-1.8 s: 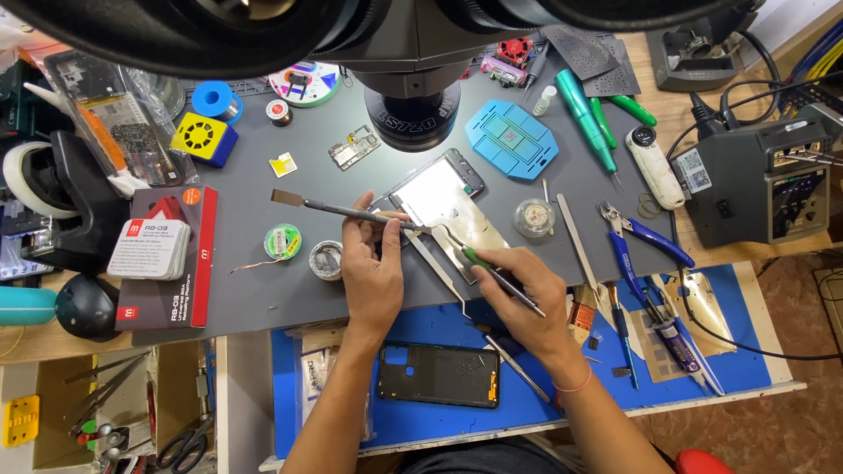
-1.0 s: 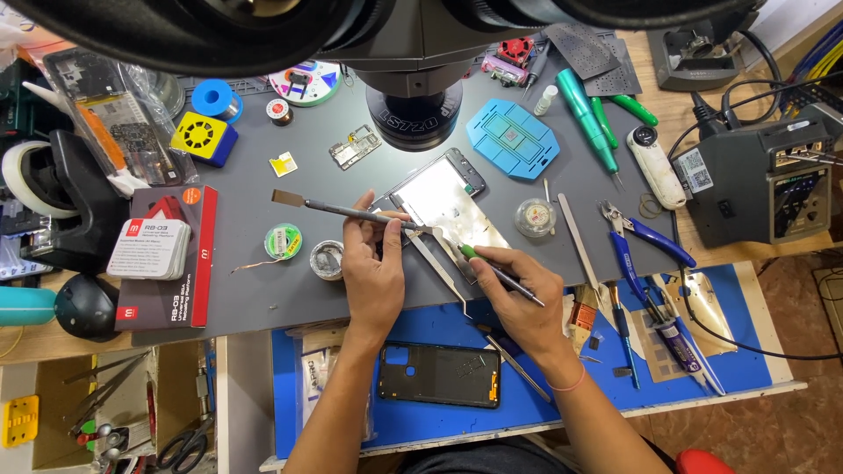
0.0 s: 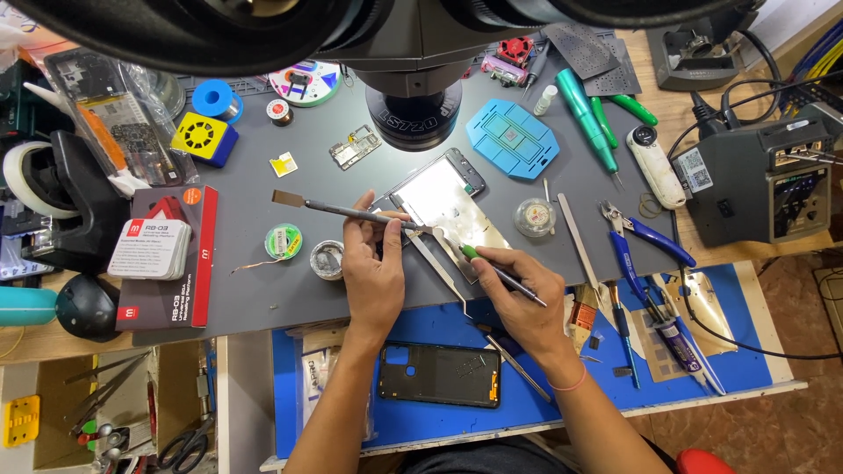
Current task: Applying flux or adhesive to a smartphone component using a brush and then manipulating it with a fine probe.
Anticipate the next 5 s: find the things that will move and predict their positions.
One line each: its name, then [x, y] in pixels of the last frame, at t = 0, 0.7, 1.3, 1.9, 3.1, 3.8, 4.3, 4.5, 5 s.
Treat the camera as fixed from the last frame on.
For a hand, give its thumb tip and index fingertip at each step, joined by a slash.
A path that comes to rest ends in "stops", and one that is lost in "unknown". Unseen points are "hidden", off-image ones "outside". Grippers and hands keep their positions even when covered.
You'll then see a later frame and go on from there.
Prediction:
right hand: [475, 260]/[477, 250] [468, 269]/[467, 255] [471, 270]/[465, 264] stops

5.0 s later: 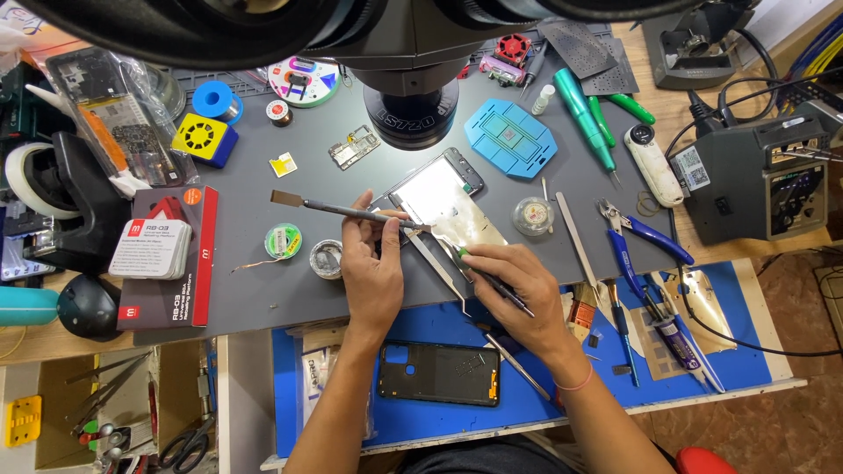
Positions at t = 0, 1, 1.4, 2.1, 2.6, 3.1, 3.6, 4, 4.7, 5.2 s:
metal probe with green grip: [486, 274] [492, 264] [491, 266] [492, 268] [491, 268] [492, 268] [490, 271] [489, 270] [499, 263] [498, 257]
right hand: [469, 269]/[463, 261] [471, 258]/[473, 240] [469, 259]/[471, 243] [470, 259]/[472, 243] [469, 259]/[471, 242] [470, 260]/[472, 243] [469, 265]/[465, 253] [469, 266]/[463, 254] [479, 261]/[483, 245] [479, 250]/[484, 243]

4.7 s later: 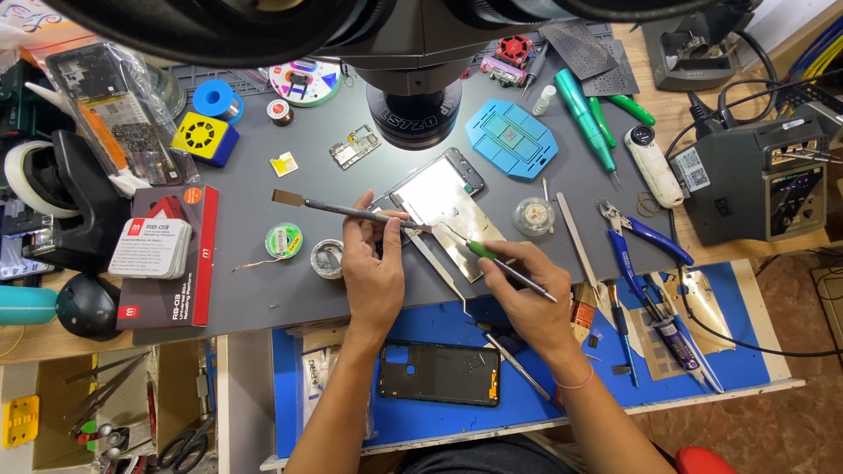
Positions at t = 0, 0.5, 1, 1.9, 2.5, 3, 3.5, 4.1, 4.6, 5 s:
right hand: [480, 261]/[485, 245] [480, 250]/[485, 243] [478, 250]/[483, 241] [474, 250]/[480, 239] [476, 249]/[480, 240] [470, 261]/[472, 243] [470, 265]/[467, 253] [471, 265]/[468, 254] [473, 267]/[469, 257] [477, 258]/[481, 242]

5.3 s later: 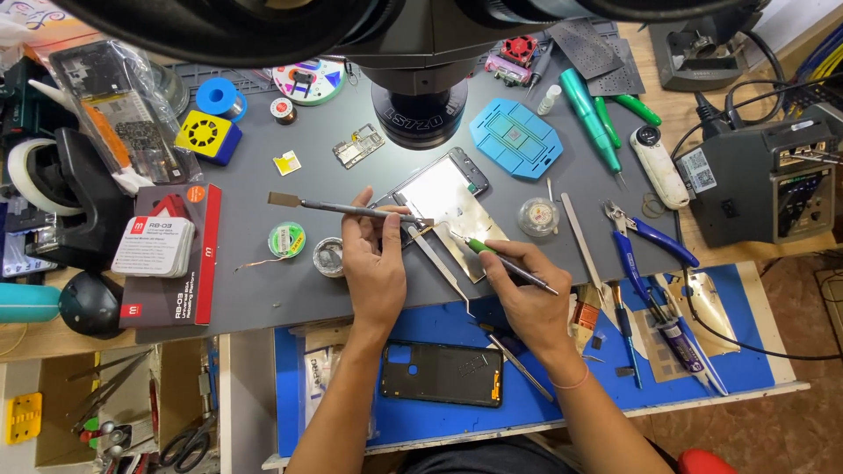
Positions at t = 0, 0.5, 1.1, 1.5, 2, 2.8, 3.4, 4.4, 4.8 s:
double-ended metal spatula: [350, 209] [351, 210] [351, 212] [352, 212] [352, 214] [360, 213] [361, 213] [355, 229] [359, 234]
left hand: [395, 218]/[371, 190] [395, 219]/[373, 190] [395, 219]/[371, 191] [395, 220]/[373, 191] [397, 223]/[373, 195] [403, 223]/[382, 194] [404, 221]/[383, 194] [399, 232]/[392, 209] [403, 234]/[397, 228]

